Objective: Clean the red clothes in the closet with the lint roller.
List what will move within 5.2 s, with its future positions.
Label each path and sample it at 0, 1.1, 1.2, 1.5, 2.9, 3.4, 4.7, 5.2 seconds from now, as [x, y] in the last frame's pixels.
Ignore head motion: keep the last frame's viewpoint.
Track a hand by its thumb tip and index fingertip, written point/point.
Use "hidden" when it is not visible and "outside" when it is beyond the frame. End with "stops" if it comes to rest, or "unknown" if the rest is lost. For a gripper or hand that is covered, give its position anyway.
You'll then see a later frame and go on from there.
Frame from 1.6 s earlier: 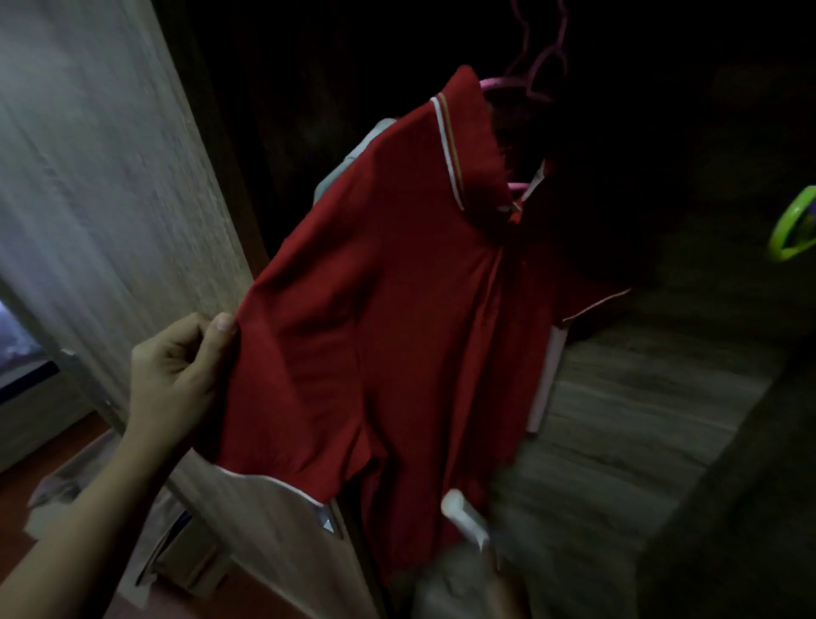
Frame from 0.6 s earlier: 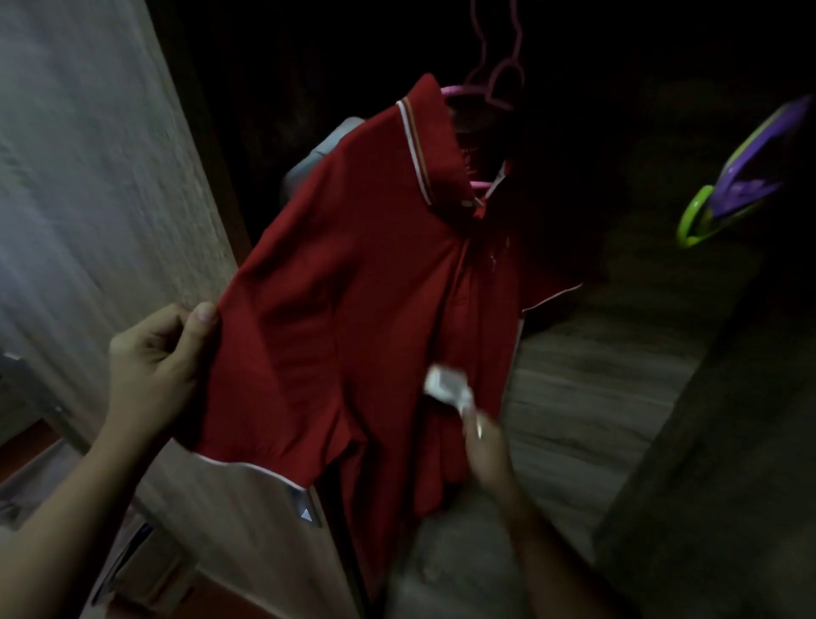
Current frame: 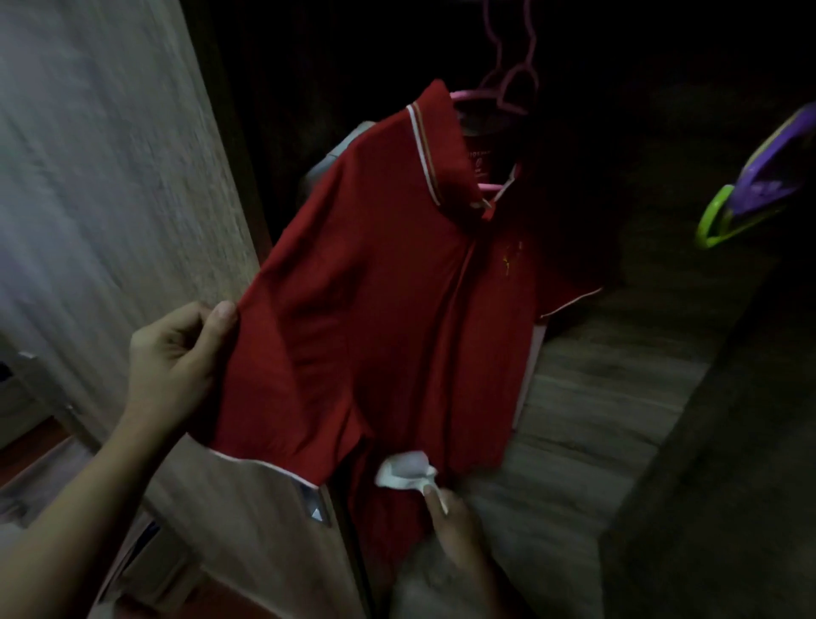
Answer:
white lint roller: [411, 475] [389, 240] [360, 263] [325, 410] [412, 459] [460, 326] [415, 368] [388, 423]
red polo shirt with white trim: [402, 319] [379, 329] [378, 334] [387, 325] [391, 330] stops
right hand: [434, 473]/[429, 476] [422, 275]/[421, 307] [391, 336]/[396, 368] [382, 419]/[373, 430] [423, 461]/[419, 476] [468, 369]/[457, 381] [432, 380]/[419, 402] [398, 435]/[399, 430]

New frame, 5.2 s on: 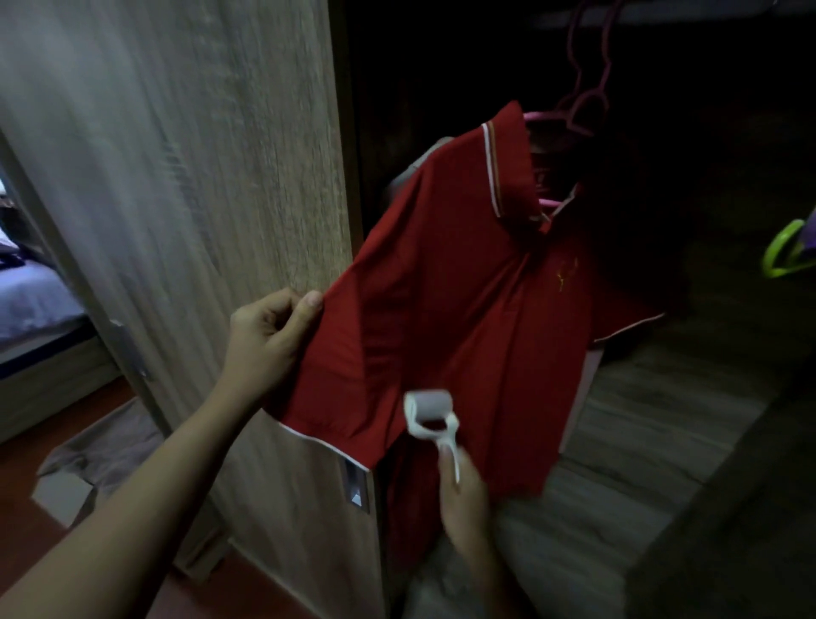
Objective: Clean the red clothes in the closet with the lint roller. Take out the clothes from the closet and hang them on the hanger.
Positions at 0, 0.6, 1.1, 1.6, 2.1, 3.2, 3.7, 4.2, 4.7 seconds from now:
white lint roller: [433, 419] [441, 333] [534, 297] [568, 363] [767, 583] hidden hidden hidden hidden
red polo shirt with white trim: [459, 325] [459, 287] [448, 329] [499, 337] [581, 204] stops
left hand: [315, 291]/[304, 331] [314, 291]/[305, 331] [313, 290]/[308, 330] [443, 428]/[417, 447] [533, 564]/[533, 510] unknown
right hand: [444, 431]/[442, 427] [458, 381]/[446, 395] [550, 324]/[535, 349] [590, 405]/[568, 422] outside unknown

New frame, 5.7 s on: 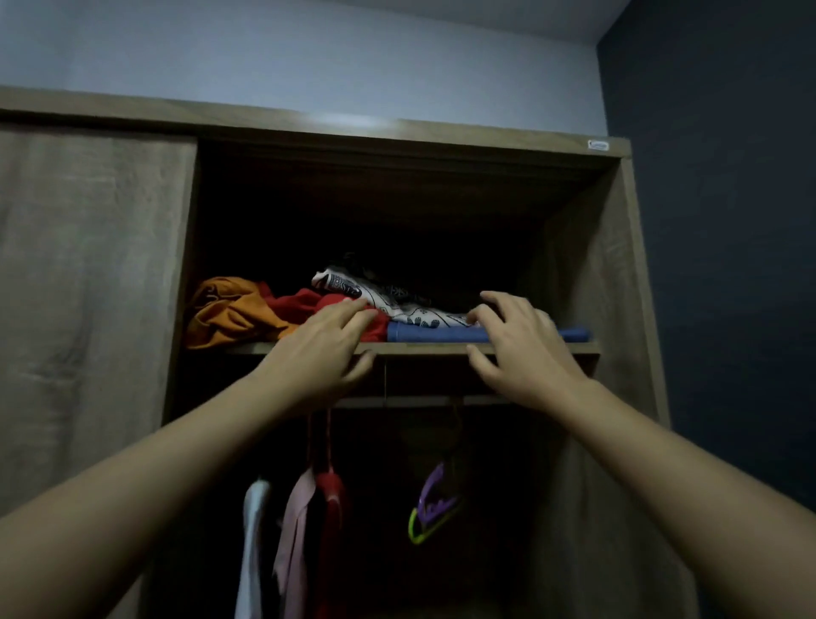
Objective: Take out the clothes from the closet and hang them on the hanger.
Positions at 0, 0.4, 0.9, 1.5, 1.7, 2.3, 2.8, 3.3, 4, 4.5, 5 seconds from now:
black and white patterned garment: [389, 301] [389, 301] [395, 299] [420, 275] [415, 296] [481, 291] [474, 306] [477, 315] [492, 315] stops
red polo shirt with yellow trim: [306, 308] [306, 308] [306, 308] [306, 308] [306, 308] [306, 308] [306, 308] [306, 308] [359, 319] [358, 267] [304, 190]
left hand: [379, 345]/[379, 300] [388, 306]/[389, 287] [379, 309]/[384, 310] [387, 271]/[400, 248] [383, 278]/[398, 248] [431, 294]/[438, 291] [412, 304]/[430, 304] [398, 331]/[433, 314] [366, 331]/[378, 285] [353, 228]/[346, 207] [263, 123]/[246, 103]
right hand: [465, 344]/[465, 310] [439, 322]/[437, 303] [417, 316]/[416, 320] [441, 314]/[439, 256] [440, 321]/[437, 290] [520, 293]/[514, 282] [548, 292]/[533, 284] [567, 331]/[539, 315] [401, 352]/[400, 307] [406, 365]/[403, 307] [370, 288]/[436, 199]

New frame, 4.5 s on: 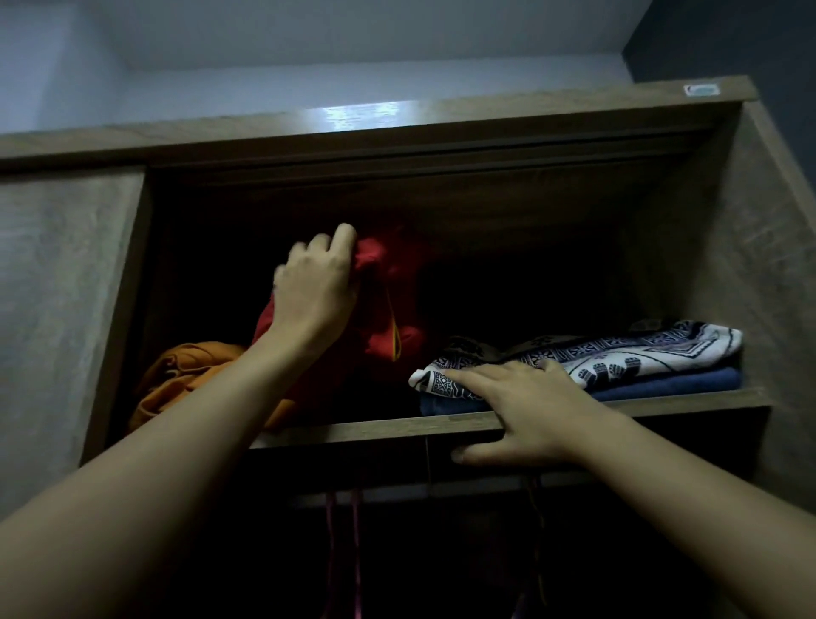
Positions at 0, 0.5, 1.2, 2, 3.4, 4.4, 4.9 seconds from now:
red polo shirt with yellow trim: [357, 313] [204, 172] hidden hidden hidden hidden hidden
left hand: [357, 261]/[345, 235] [167, 92]/[148, 74] outside unknown
right hand: [452, 458]/[439, 364] [360, 345]/[468, 176] outside unknown

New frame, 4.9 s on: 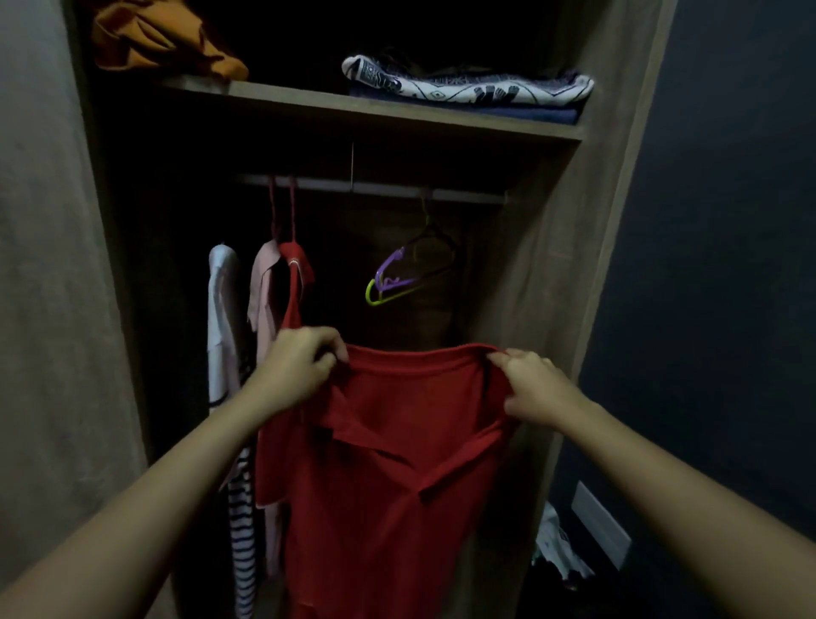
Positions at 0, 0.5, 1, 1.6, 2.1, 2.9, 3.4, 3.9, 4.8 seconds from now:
red polo shirt with yellow trim: [389, 485] [511, 416] [500, 413] [502, 429] [483, 481] [609, 595] outside outside outside
lime green plastic hanger: [385, 292] [385, 292] [396, 261] [330, 271] [338, 376] [479, 397] [583, 490] [548, 467] [519, 450]
left hand: [329, 353]/[347, 360] [380, 234]/[381, 244] [402, 234]/[394, 248] [298, 276]/[302, 273] [257, 384]/[280, 374] [500, 575]/[496, 536] [347, 510]/[377, 487] [299, 460]/[328, 453] [360, 446]/[341, 403]
right hand: [509, 397]/[485, 356] [533, 298]/[529, 282] [531, 296]/[527, 285] [535, 298]/[525, 293] [525, 324]/[489, 305] [490, 331]/[513, 330] [615, 449]/[601, 427] [573, 417]/[577, 414] [540, 397]/[564, 423]

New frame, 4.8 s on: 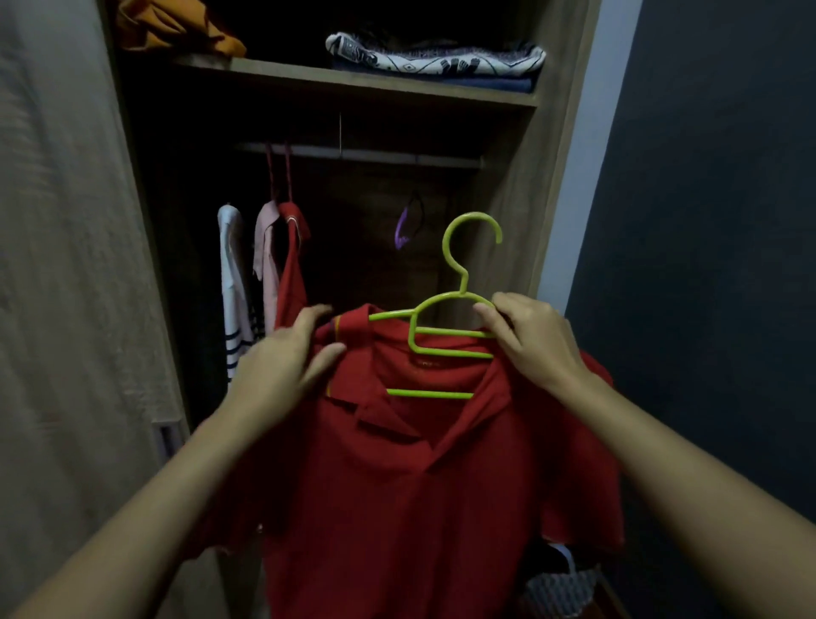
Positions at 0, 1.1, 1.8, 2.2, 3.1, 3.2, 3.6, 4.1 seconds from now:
red polo shirt with yellow trim: [408, 491] [376, 459] [340, 455] [337, 461] [347, 428] [347, 406] [337, 313] [354, 287]
lime green plastic hanger: [454, 336] [397, 294] [353, 288] [348, 290] [374, 290] [369, 270] [375, 210] [358, 170]
left hand: [342, 344]/[329, 319] [248, 293]/[250, 302] [236, 289]/[250, 299] [217, 303]/[240, 294] [336, 312]/[330, 310] [341, 298]/[335, 298] [292, 203]/[289, 190] [295, 241]/[285, 204]
right hand: [477, 307]/[497, 328] [475, 296]/[462, 292] [469, 289]/[455, 292] [463, 281]/[447, 294] [361, 291]/[353, 304] [356, 277]/[352, 288] [343, 215]/[350, 228] [355, 197]/[348, 189]

